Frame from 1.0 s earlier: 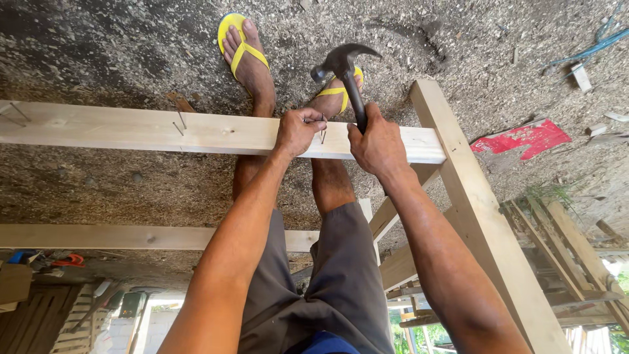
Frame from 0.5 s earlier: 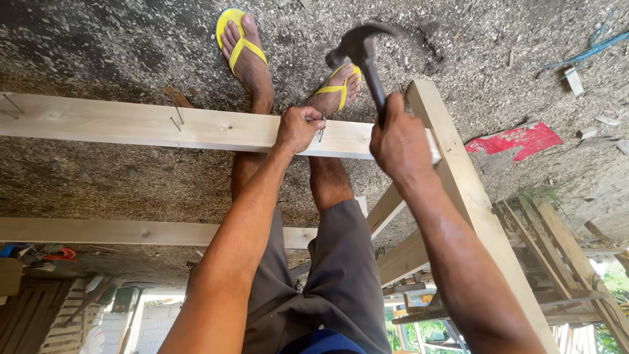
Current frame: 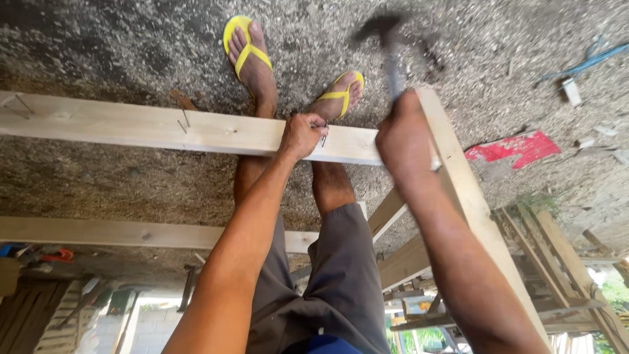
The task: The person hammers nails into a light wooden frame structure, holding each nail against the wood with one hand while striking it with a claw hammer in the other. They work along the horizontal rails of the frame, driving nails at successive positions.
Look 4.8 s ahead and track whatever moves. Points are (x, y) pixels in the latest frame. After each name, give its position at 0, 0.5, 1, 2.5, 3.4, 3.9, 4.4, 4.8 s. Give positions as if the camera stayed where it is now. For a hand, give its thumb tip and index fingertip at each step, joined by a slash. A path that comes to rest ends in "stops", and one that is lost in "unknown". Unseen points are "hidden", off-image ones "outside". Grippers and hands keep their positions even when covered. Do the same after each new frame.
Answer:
claw hammer with black handle: (392, 64) (363, 102) (358, 121) (482, 138) (491, 134) (491, 127) (480, 142) (466, 148)
steel nail: hidden hidden hidden (428, 145) (421, 146) (418, 145) stops
left hand: (328, 130)/(324, 123) (331, 129)/(328, 124) (351, 130)/(366, 137) (431, 148)/(429, 144) (423, 149)/(420, 143) (426, 149)/(421, 141) (426, 150)/(422, 144) (422, 153)/(416, 149)
right hand: (391, 107)/(398, 102) (380, 129)/(385, 117) (351, 168)/(359, 161) (474, 173)/(488, 171) (504, 178)/(511, 179) (501, 177)/(508, 172) (499, 180)/(501, 172) (486, 177)/(489, 170)

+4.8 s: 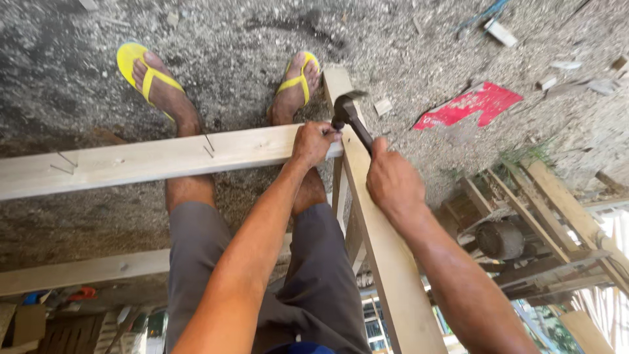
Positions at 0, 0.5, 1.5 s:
claw hammer with black handle: (358, 126) (359, 127) (329, 114)
left hand: (341, 136)/(336, 133) (340, 134)/(335, 133) (351, 168)/(358, 115)
right hand: (384, 152)/(386, 144) (382, 161)/(386, 150) (338, 154)/(342, 153)

